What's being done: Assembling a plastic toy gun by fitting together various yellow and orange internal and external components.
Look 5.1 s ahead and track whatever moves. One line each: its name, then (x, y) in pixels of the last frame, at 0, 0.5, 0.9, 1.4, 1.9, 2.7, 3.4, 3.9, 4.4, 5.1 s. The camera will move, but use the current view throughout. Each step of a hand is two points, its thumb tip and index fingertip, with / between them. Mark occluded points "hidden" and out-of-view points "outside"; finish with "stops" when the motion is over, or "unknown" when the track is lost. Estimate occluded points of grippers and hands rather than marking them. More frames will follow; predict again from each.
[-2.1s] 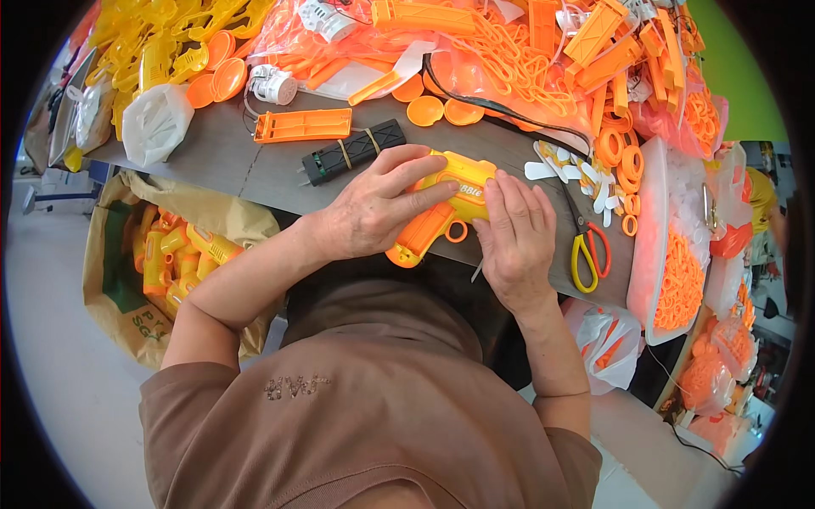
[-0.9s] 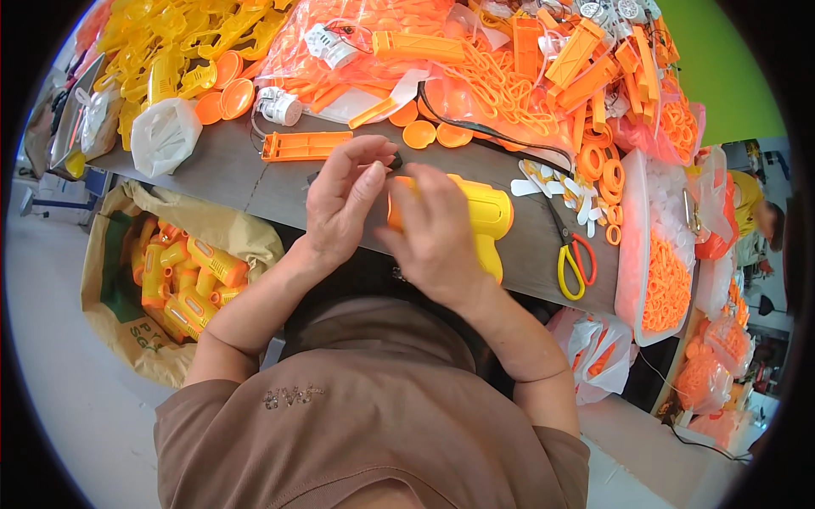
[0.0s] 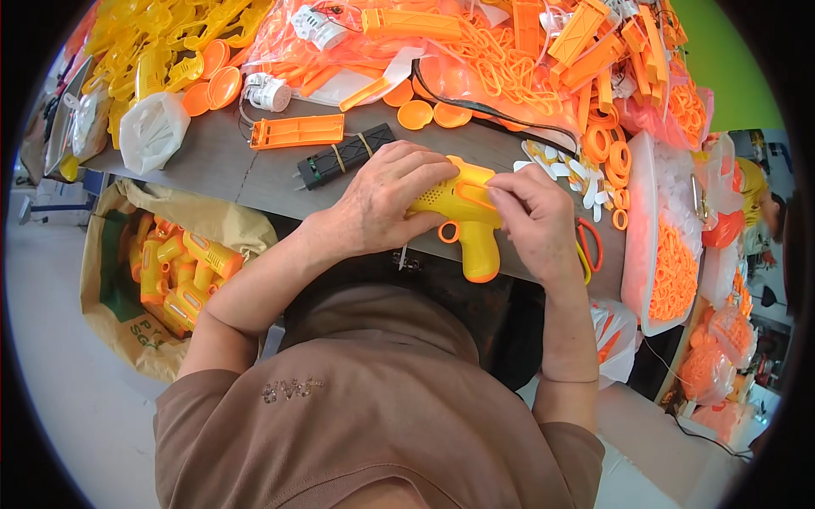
yellow and orange toy bubble gun: (458, 201) (465, 198) (458, 199) (458, 201) (459, 203) (462, 222) (462, 222) (456, 203) stops
oval bubble logo sticker: hidden hidden (538, 158) (539, 156) (537, 161) (475, 152) (484, 225) (497, 201) (466, 194) (464, 193)
left hand: (437, 217)/(456, 171) (434, 220)/(465, 194) (424, 213)/(454, 166) (430, 217)/(453, 158) (436, 211)/(465, 162) (488, 166)/(494, 162) (472, 240)/(496, 188) (414, 222)/(446, 191) (416, 222)/(451, 192) (412, 222)/(454, 194)
right hand: (493, 194)/(487, 190) (492, 197)/(486, 183) (548, 174)/(552, 167) (559, 169)/(561, 169) (546, 168)/(556, 175) (506, 202)/(514, 182) (492, 242)/(497, 225) (509, 214)/(524, 186) (478, 204)/(492, 176) (493, 192)/(489, 179)

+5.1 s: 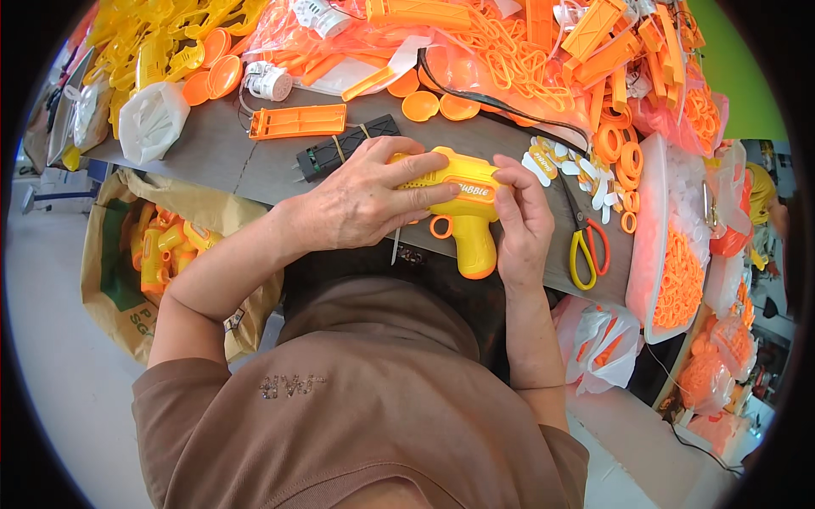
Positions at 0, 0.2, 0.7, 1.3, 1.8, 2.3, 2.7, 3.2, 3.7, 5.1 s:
yellow and orange toy bubble gun: (458, 195) (459, 192) (458, 196) (365, 287) (245, 295) (170, 269) (172, 243) hidden hidden hidden
left hand: (415, 217)/(458, 191) (416, 218)/(457, 190) (419, 212)/(445, 150) (375, 322)/(388, 259) (264, 333)/(260, 255) (170, 271)/(156, 253) (180, 248)/(172, 233) (168, 224)/(162, 215) (218, 238)/(209, 226) (145, 254)/(134, 243)
right hand: (500, 190)/(496, 176) (498, 186)/(498, 172) (500, 188)/(504, 157) (382, 301)/(383, 244) (269, 327)/(243, 247) (370, 283)/(356, 240) (444, 256)/(447, 212) (692, 191)/(691, 182) (594, 153)/(596, 129) (701, 156)/(699, 155)

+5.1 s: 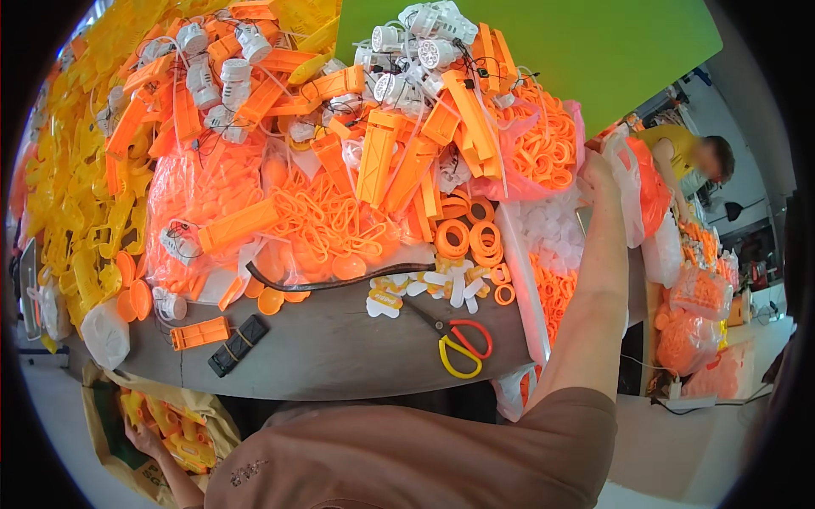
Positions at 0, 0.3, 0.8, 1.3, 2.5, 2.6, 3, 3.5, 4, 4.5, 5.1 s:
yellow gun shell half, hollow side: hidden hidden (613, 139) (622, 189) (329, 318) (326, 321) (319, 326) stops
yellow gun shell half: hidden hidden (601, 117) (570, 203) (535, 250) stops
white motor pump with wires and tube: hidden hidden hidden hidden (246, 43) (246, 43) (246, 43) (246, 43) (266, 34) outside (141, 98)
orange battery holder: hidden hidden hidden hidden hidden hidden hidden (244, 16) (244, 16) (182, 45) (208, 279)
left hand: (137, 420)/(125, 411) (115, 417)/(105, 408) (91, 388)/(81, 378) (150, 360)/(144, 351) (308, 356)/(308, 334) (307, 360)/(303, 338) (295, 367)/(287, 351) (291, 363)/(285, 351) (293, 365)/(285, 355) (160, 266)/(134, 239) (159, 115)/(155, 110)
right hand: (584, 157)/(583, 155) (567, 148)/(575, 146) (625, 139)/(628, 143) (619, 223)/(623, 212) (355, 176)/(361, 163) (365, 97)/(371, 86) (368, 74)/(362, 66) (367, 81)/(367, 58) (252, 45)/(280, 29) outside (161, 138)/(190, 120)

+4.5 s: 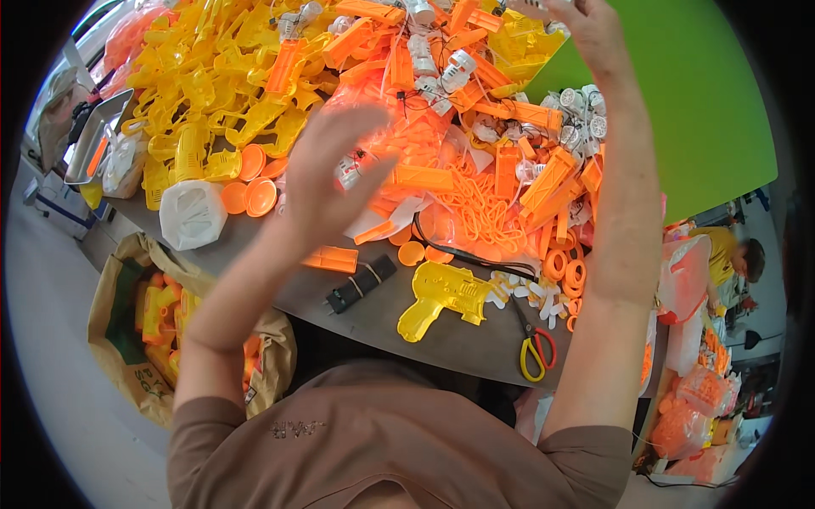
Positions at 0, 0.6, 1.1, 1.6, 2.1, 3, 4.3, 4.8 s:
white motor pump with wires and tube: (532, 8) (493, 43) (503, 54) (532, 102) (549, 99) hidden (462, 267) (464, 269)
orange battery holder: (463, 15) (417, 203) (437, 239) (459, 282) (475, 215) (444, 105) (475, 218) (475, 218)
left hand: (395, 165)/(395, 127) (494, 65)/(469, 54) (519, 66)/(498, 58) (520, 150)/(545, 126) (513, 125)/(544, 80) (490, 42)/(476, 9) (457, 290)/(433, 280) (458, 292)/(435, 280)
right hand: outside (498, 83)/(490, 82) (498, 95)/(472, 98) (553, 132)/(508, 124) (551, 134)/(534, 135) (532, 39)/(531, 41) (469, 291)/(470, 300) (470, 293)/(472, 301)

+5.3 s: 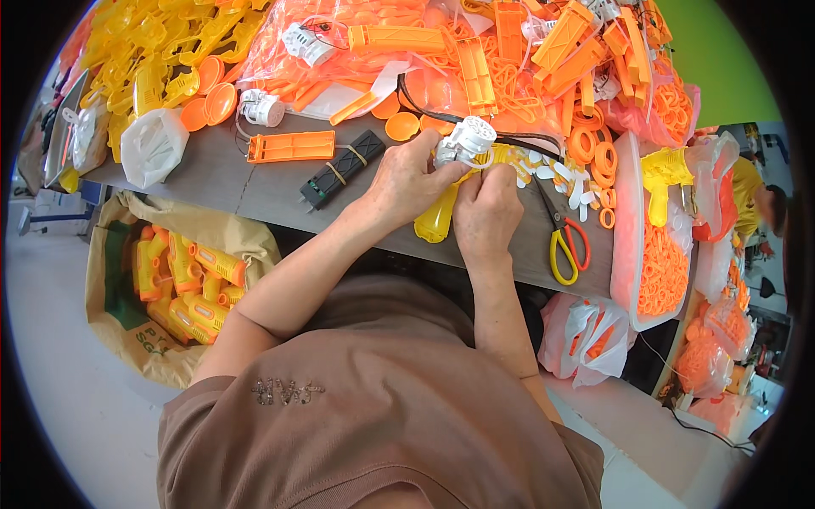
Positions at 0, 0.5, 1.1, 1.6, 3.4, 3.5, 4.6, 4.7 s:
white motor pump with wires and tube: (467, 141) (468, 141) (465, 142) (477, 142) (506, 164) (506, 163) (492, 160) (491, 159)
orange battery holder: (476, 75) (476, 75) (476, 75) (476, 75) hidden hidden (403, 192) (402, 193)
left hand: (464, 169)/(434, 162) (464, 170)/(433, 163) (462, 166)/(433, 163) (469, 167)/(441, 156) (467, 105)/(503, 95) (470, 93)/(507, 88) (437, 174)/(444, 150) (437, 168)/(440, 148)
right hand: (475, 170)/(484, 178) (474, 174)/(485, 184) (473, 172)/(482, 176) (477, 170)/(481, 161) (536, 166)/(527, 144) (536, 165)/(526, 144) (516, 167)/(514, 152) (516, 166)/(515, 151)

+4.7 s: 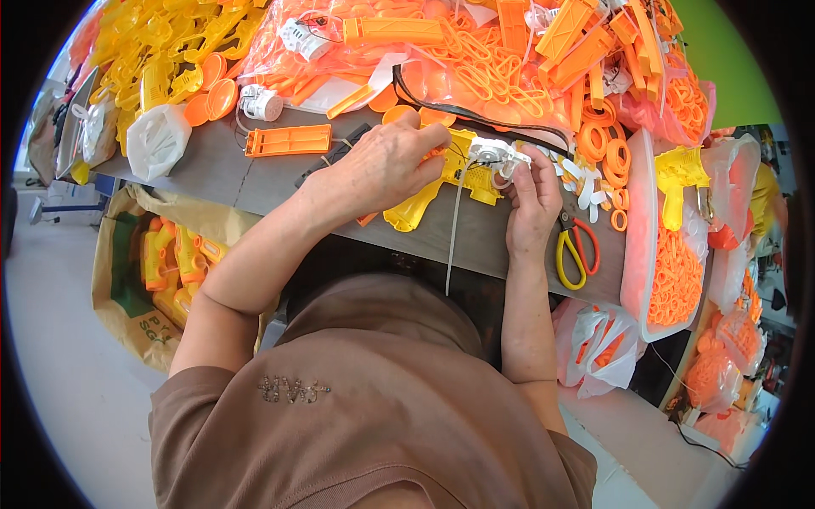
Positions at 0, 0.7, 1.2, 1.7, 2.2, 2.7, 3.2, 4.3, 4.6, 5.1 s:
white motor pump with wires and tube: (497, 155) (494, 156) (493, 156) (494, 157) (492, 156) (490, 156) (489, 156) (474, 156) stops
orange battery holder: (397, 188) (398, 185) (396, 183) (415, 175) (426, 180) (427, 180) (427, 181) (387, 226) stops
left hand: (437, 163)/(441, 143) (432, 159)/(422, 139) (433, 159)/(420, 142) (451, 153)/(442, 144) (441, 155)/(443, 134) (435, 152)/(442, 128) (434, 153)/(441, 131) (445, 171)/(438, 158) (444, 172)/(438, 173) (439, 170)/(441, 164)
right hand: (523, 163)/(522, 147) (518, 164)/(517, 148) (517, 164)/(516, 147) (517, 163)/(515, 149) (519, 165)/(515, 149) (516, 163)/(512, 149) (513, 164)/(512, 147) (470, 160)/(473, 138) (465, 152)/(483, 133) (463, 153)/(482, 137)

